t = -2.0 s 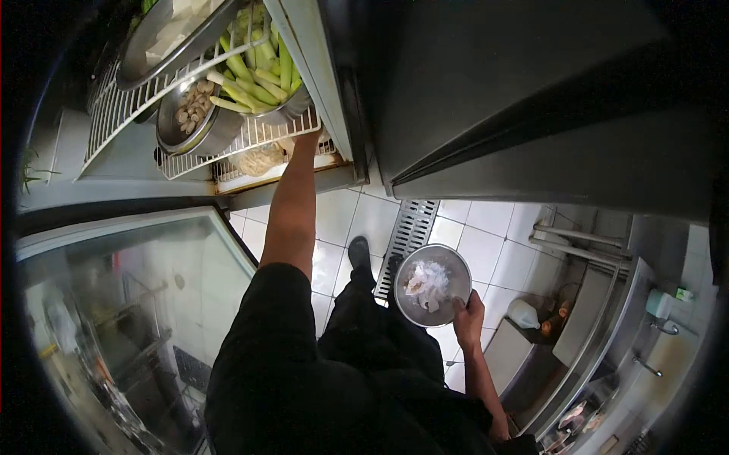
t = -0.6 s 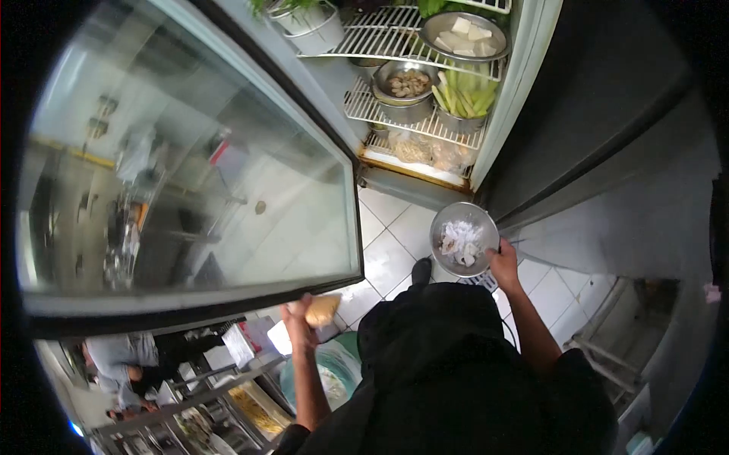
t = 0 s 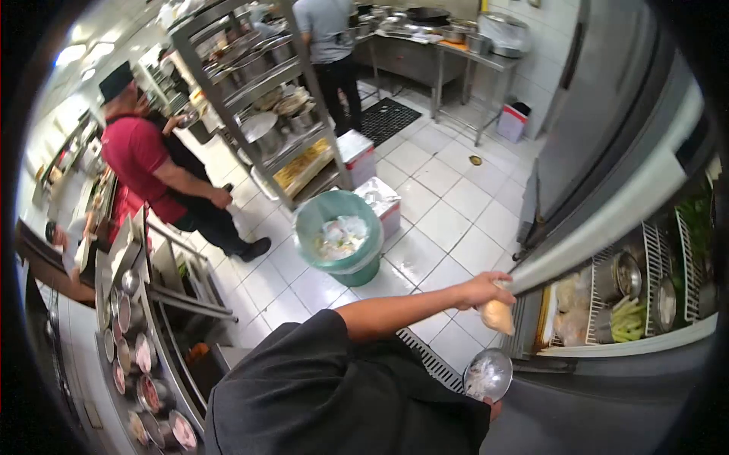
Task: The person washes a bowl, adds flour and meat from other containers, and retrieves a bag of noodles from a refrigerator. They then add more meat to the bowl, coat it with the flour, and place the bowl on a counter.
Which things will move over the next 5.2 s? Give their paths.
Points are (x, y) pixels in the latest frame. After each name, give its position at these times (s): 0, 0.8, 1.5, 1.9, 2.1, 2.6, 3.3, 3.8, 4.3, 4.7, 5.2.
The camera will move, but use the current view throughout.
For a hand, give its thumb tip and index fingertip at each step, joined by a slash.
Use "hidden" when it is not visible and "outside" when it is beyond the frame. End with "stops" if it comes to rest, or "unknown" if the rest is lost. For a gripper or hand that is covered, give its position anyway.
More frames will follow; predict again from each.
steel bowl with floured meat: (487, 375) (307, 262) (225, 215) (164, 214) (154, 209) (137, 183) (146, 159) (169, 153) (175, 151) (169, 147) (177, 124)
small plastic bag of noodles: (497, 315) (204, 292) (166, 249) (144, 252) (127, 228) (121, 202) (126, 192) (134, 180) (139, 172) (136, 158) (158, 122)
glass refrigerator door: (609, 210) (499, 280) hidden hidden hidden hidden hidden hidden hidden hidden hidden
left hand: (513, 298)/(512, 277) (181, 282)/(192, 279) (147, 242)/(154, 240) (126, 247)/(133, 246) (117, 223)/(118, 224) (114, 191)/(113, 197) (120, 178)/(118, 187) (128, 168)/(129, 173) (132, 163)/(133, 166) (131, 152)/(133, 153) (153, 120)/(154, 119)
right hand: (488, 398)/(494, 394) (321, 278)/(322, 272) (235, 207)/(236, 202) (169, 202)/(171, 202) (158, 196)/(159, 195) (142, 172)/(143, 173) (151, 150)/(152, 151) (173, 145)/(173, 146) (178, 143)/(178, 144) (171, 140)/(173, 140) (178, 120)/(181, 119)

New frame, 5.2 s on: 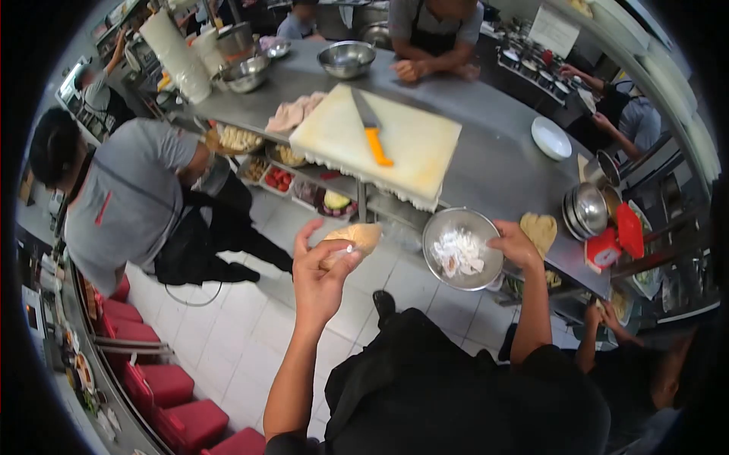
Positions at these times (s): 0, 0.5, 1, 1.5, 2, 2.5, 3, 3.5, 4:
steel bowl with floured meat: (462, 248) (456, 176) (452, 215) (455, 204) (462, 210) (452, 208) (398, 219) (337, 224) (233, 176)
small plastic bag of noodles: (351, 242) (384, 134) (426, 143) stops
left hand: (354, 253)/(348, 244) (375, 116)/(371, 119) (427, 51)/(418, 37) outside outside outside outside (289, 79)/(296, 81) (206, 186)/(206, 192)
right hand: (490, 241)/(485, 232) (484, 174)/(480, 170) (476, 224)/(477, 219) (480, 212)/(480, 205) (488, 216)/(486, 210) (478, 213)/(477, 208) (422, 231)/(425, 221) (349, 231)/(353, 218) (255, 176)/(257, 173)

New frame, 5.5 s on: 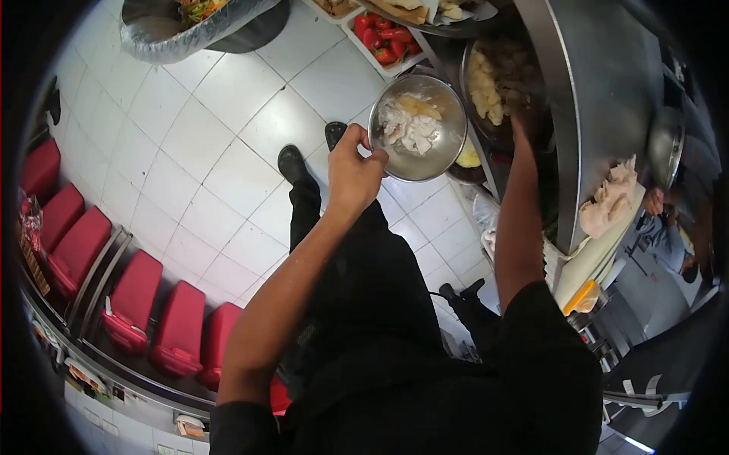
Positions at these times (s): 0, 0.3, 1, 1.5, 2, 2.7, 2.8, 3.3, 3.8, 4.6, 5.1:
steel bowl with floured meat: (417, 127) (419, 132) (434, 140) (428, 156) (542, 286) hidden hidden hidden hidden hidden hidden
left hand: (380, 153)/(370, 151) (383, 155)/(373, 154) (390, 161)/(381, 160) (385, 176)/(376, 175) (488, 287)/(476, 277) unknown
right hand: (505, 90)/(520, 83) (506, 91)/(516, 85) (488, 89)/(491, 91) (480, 57)/(483, 55) (595, 289)/(617, 263) (638, 334)/(640, 329) (624, 338)/(626, 333) (571, 364)/(572, 359) (480, 409)/(481, 406) (481, 402)/(479, 400) (465, 407)/(462, 405)

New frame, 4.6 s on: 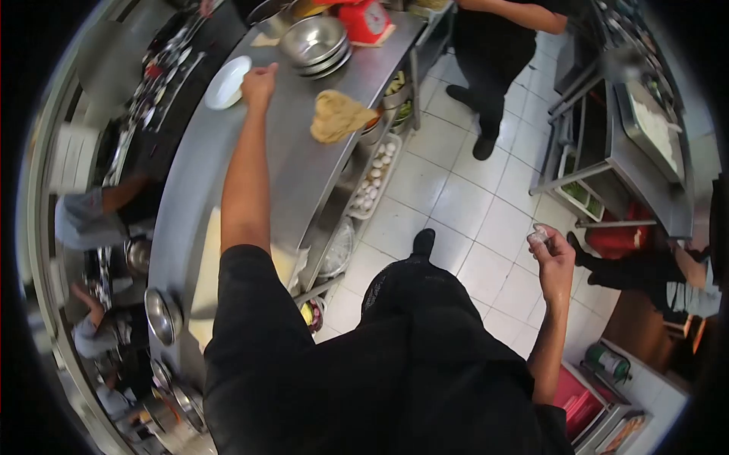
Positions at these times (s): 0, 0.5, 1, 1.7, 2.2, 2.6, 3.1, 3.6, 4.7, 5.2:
steel mixing bowl: (313, 40) (304, 41) (472, 12) (582, 81) (564, 44) (532, 14) outside outside outside (616, 9)
left hand: (275, 65)/(266, 74) (267, 48)/(261, 51) (412, 21)/(413, 19) (577, 83)/(575, 84) (559, 44)/(555, 43) (526, 15)/(521, 14) outside outside outside outside
right hand: (534, 240)/(535, 231) (583, 214)/(584, 210) (638, 165)/(637, 163) (672, 145)/(672, 143) (685, 128)/(684, 128) (676, 87)/(674, 88) (631, 10)/(625, 6) unknown

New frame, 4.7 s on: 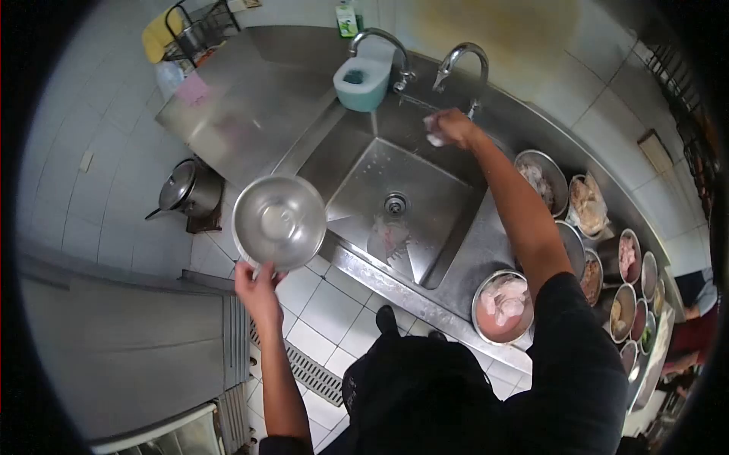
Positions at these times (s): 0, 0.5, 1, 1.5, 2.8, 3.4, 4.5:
steel mixing bowl: (279, 222) (416, 168) (412, 179) (375, 206) (531, 397) (540, 400) (550, 395)
handful of red meat slices: hidden hidden hidden hidden (569, 322) (577, 377) (545, 392)
left hand: (269, 264)/(263, 266) (393, 165)/(390, 161) (384, 179)/(385, 173) (345, 208)/(356, 199) (505, 405)/(501, 402) (517, 405)/(512, 402) (528, 412)/(522, 414)
right hand: (430, 124)/(430, 127) (409, 125)/(415, 127) (436, 124)/(438, 120) (467, 112)/(473, 115) (573, 323)/(575, 316) (571, 382)/(574, 383) (561, 323)/(558, 315)

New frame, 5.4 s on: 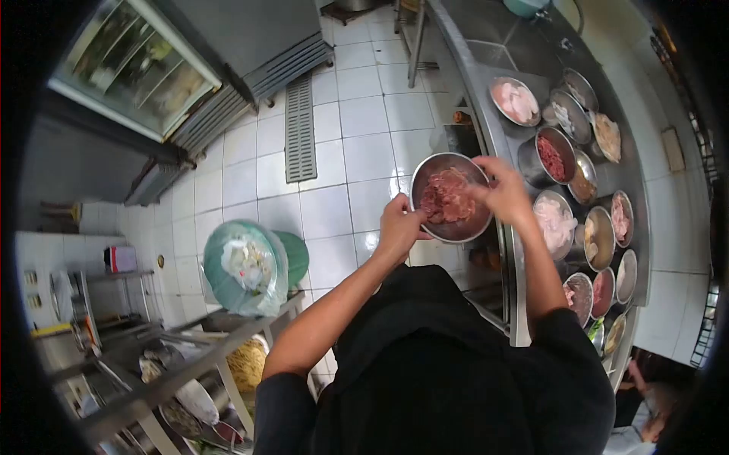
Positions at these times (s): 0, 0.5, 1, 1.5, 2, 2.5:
steel mixing bowl: (452, 198) (353, 308) (315, 438) outside outside outside
handful of red meat slices: (448, 197) (351, 309) (318, 434) outside outside hidden
left hand: (425, 214)/(413, 213) (344, 329)/(336, 332) outside outside outside outside
right hand: (480, 187)/(481, 161) (340, 316)/(328, 312) (296, 434)/(282, 437) outside outside outside

